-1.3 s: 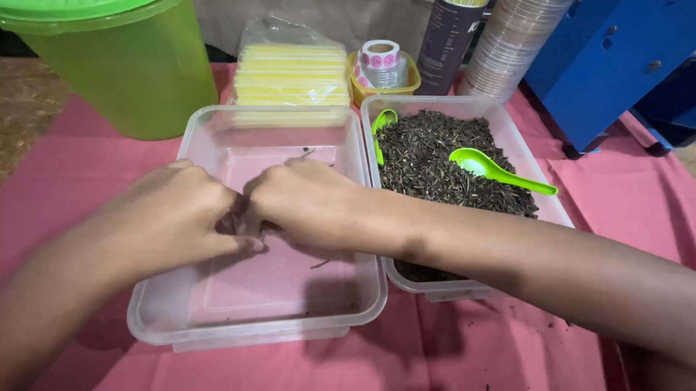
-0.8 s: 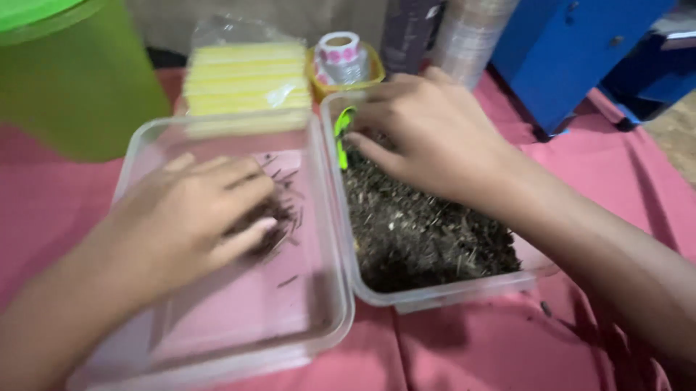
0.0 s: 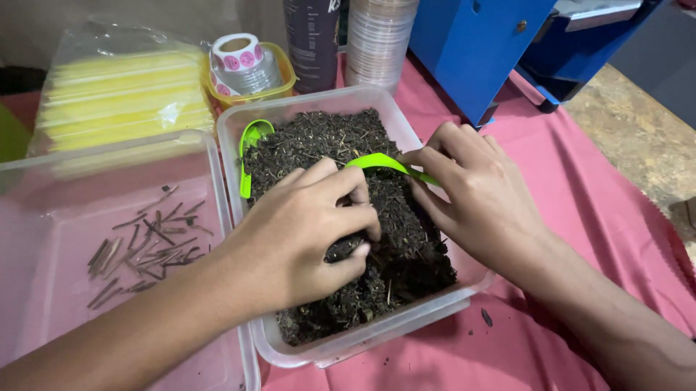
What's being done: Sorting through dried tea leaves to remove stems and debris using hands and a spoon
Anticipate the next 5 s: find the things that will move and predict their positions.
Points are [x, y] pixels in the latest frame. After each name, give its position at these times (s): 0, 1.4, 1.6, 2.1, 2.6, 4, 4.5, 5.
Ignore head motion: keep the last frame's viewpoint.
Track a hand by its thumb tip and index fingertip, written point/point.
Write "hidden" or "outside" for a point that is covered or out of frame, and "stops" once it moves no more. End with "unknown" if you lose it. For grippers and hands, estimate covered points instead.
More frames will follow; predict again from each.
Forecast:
green plastic spoon: [394, 164] [358, 167] stops
single light brown tea stem: hidden hidden [361, 200] [365, 212] [367, 205] stops
left hand: [365, 252]/[371, 240] [342, 203]/[344, 201] [351, 210]/[349, 207] [353, 220]/[354, 216] [352, 210]/[357, 206] [358, 215]/[358, 217] stops
right hand: [409, 178]/[408, 163] [404, 161]/[411, 151] [371, 209]/[368, 180] [370, 221]/[372, 211] [374, 222]/[372, 207] [384, 220]/[391, 211] [385, 218]/[386, 209] [380, 227]/[378, 206]

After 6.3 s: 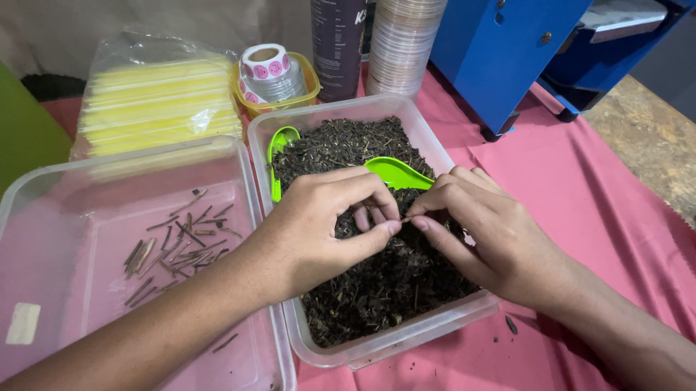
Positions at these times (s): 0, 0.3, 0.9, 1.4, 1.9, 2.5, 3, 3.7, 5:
left hand: [394, 228]/[392, 227] [392, 227]/[390, 226] [391, 218]/[387, 224] [396, 234]/[392, 228] [393, 217]/[386, 225] [398, 229]/[390, 225] [391, 224]/[386, 227] [392, 218]/[388, 222] [315, 136]/[321, 168]
right hand: [416, 226]/[417, 215] [416, 226]/[413, 215] [412, 230]/[411, 211] [413, 230]/[413, 217] [412, 226]/[410, 213] [416, 226]/[420, 217] [416, 228]/[415, 217] [416, 228]/[416, 212] [438, 187]/[457, 178]

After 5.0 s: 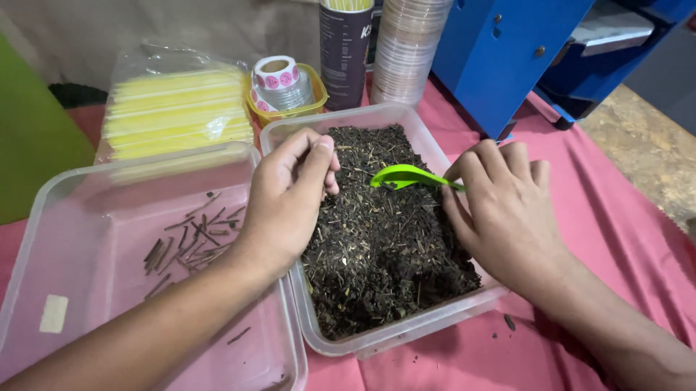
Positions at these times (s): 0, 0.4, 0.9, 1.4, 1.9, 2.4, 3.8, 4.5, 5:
green plastic spoon: [415, 176] [399, 119] [370, 145] [377, 163] [382, 140] [382, 171] [372, 166] [395, 132] [385, 161]
single light brown tea stem: hidden hidden hidden hidden hidden hidden [340, 145] [355, 156] [356, 154]
left hand: [329, 142]/[334, 171] [299, 139]/[304, 155] [282, 129]/[302, 140] [284, 130]/[295, 145] [288, 132]/[302, 142] [297, 140]/[308, 147] [328, 151]/[338, 164] [350, 164]/[342, 161] [350, 164]/[344, 165]
right hand: [442, 190]/[459, 182] [437, 134]/[422, 115] [390, 155]/[385, 154] [394, 160]/[371, 156] [411, 154]/[404, 150] [406, 161]/[380, 168] [420, 155]/[383, 148] [431, 136]/[398, 121] [411, 168]/[395, 161]

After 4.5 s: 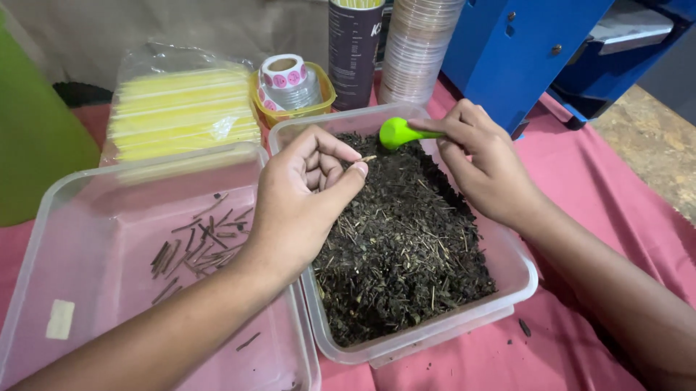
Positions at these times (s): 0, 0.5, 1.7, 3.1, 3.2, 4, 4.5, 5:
green plastic spoon: [407, 133] [396, 162] [404, 148] [394, 189] [387, 194] [397, 160] [405, 171] [387, 196]
left hand: [363, 167]/[355, 164] [363, 166]/[357, 168] [351, 153]/[346, 167] [350, 154]/[347, 164] [351, 153]/[346, 167] [351, 155]/[346, 164] [358, 163]/[350, 160] [350, 155]/[349, 164]
right hand: [444, 137]/[410, 122] [422, 169]/[406, 163] [448, 151]/[408, 142] [425, 178]/[400, 180] [426, 184]/[399, 188] [425, 164]/[429, 172] [424, 160]/[417, 177] [420, 181]/[399, 178]

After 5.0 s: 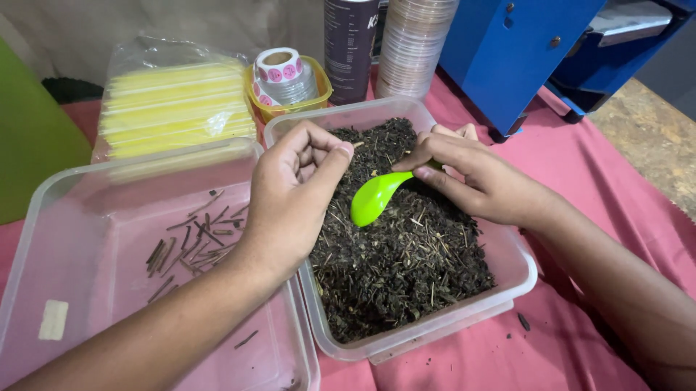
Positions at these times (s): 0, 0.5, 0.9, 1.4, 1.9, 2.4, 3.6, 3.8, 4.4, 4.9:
green plastic spoon: [385, 190] [389, 175] [402, 165] [417, 227] [420, 202] [429, 201] [419, 174] [396, 243] [398, 168] [392, 195]
right hand: [419, 175]/[397, 172] [429, 164]/[414, 169] [429, 154]/[408, 143] [436, 217]/[424, 210] [442, 190]/[429, 190] [451, 181]/[436, 183] [451, 162]/[434, 171] [438, 226]/[409, 226] [428, 170]/[425, 171] [418, 199]/[415, 191]

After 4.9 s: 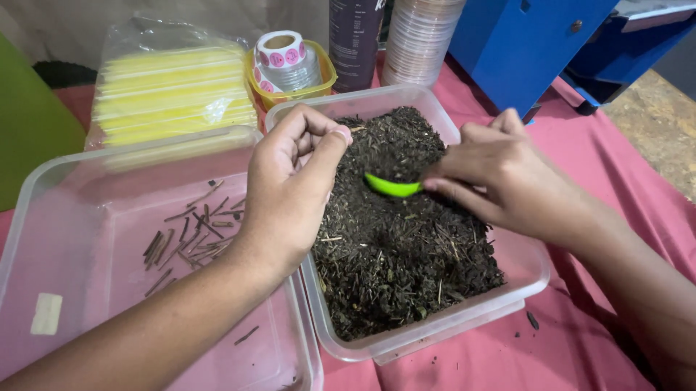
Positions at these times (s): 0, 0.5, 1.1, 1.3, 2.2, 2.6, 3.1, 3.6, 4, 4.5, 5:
green plastic spoon: [400, 188] [395, 158] [403, 153] [462, 252] [484, 237] [452, 185] [479, 204] [451, 169] [427, 147] [423, 149] [429, 144]
single light brown tea stem: [356, 128] [355, 129] [356, 130] [357, 130] [358, 132] [358, 131] [359, 131] [360, 131] [359, 131] [359, 132] [368, 139]
left hand: [344, 131]/[340, 150] [344, 135]/[343, 146] [345, 133]/[342, 148] [347, 133]/[340, 149] [347, 134]/[340, 151] [347, 135]/[340, 151] [348, 134]/[342, 151] [348, 136]/[341, 152] [346, 136]/[343, 150] [347, 136]/[345, 147] [361, 148]/[355, 143]
right hand: [428, 192]/[425, 183] [439, 161]/[411, 152] [447, 144]/[425, 145] [477, 200]/[468, 223] [467, 215]/[511, 215] [448, 162]/[466, 167] [474, 137]/[516, 173] [453, 139]/[478, 147] [448, 135]/[453, 128] [443, 146]/[446, 141] [453, 135]/[455, 136]

